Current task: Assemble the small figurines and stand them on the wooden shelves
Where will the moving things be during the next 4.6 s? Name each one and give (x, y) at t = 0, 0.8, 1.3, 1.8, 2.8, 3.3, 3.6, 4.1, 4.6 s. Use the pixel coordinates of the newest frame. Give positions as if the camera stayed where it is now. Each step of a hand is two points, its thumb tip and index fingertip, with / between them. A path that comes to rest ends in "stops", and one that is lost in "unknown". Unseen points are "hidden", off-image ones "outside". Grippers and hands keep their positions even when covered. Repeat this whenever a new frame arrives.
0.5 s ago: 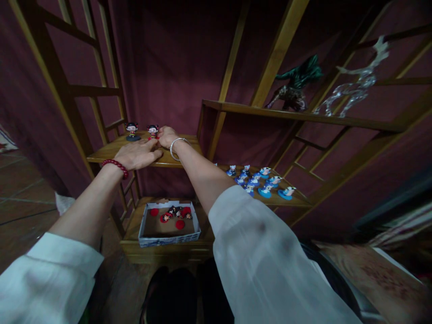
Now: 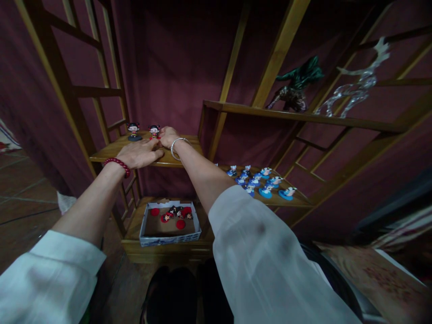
left hand: (163, 152)/(161, 145) (164, 152)/(160, 146) (163, 152)/(158, 147) (157, 152)/(155, 149) (167, 187)/(165, 164) (171, 206)/(171, 194) (174, 230)/(177, 220) (180, 238)/(177, 241) (178, 230)/(174, 236)
right hand: (158, 140)/(158, 137) (158, 141)/(158, 136) (158, 140)/(159, 137) (159, 143)/(160, 138) (164, 173)/(149, 166) (170, 203)/(157, 194) (176, 223)/(166, 218) (186, 234)/(180, 231) (185, 230)/(181, 230)

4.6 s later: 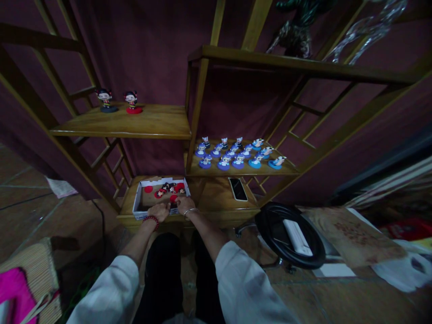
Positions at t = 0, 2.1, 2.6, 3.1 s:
left hand: (171, 203)/(168, 208) (167, 200)/(168, 197) (166, 198)/(166, 196) (166, 196)/(168, 193)
right hand: (178, 203)/(174, 203) (175, 193)/(173, 193) (174, 193)/(171, 193) (173, 195)/(169, 195)

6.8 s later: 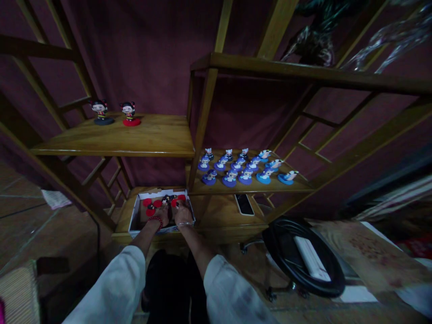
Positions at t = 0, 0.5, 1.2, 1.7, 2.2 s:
left hand: (173, 213)/(172, 208) (164, 222)/(171, 212) unknown

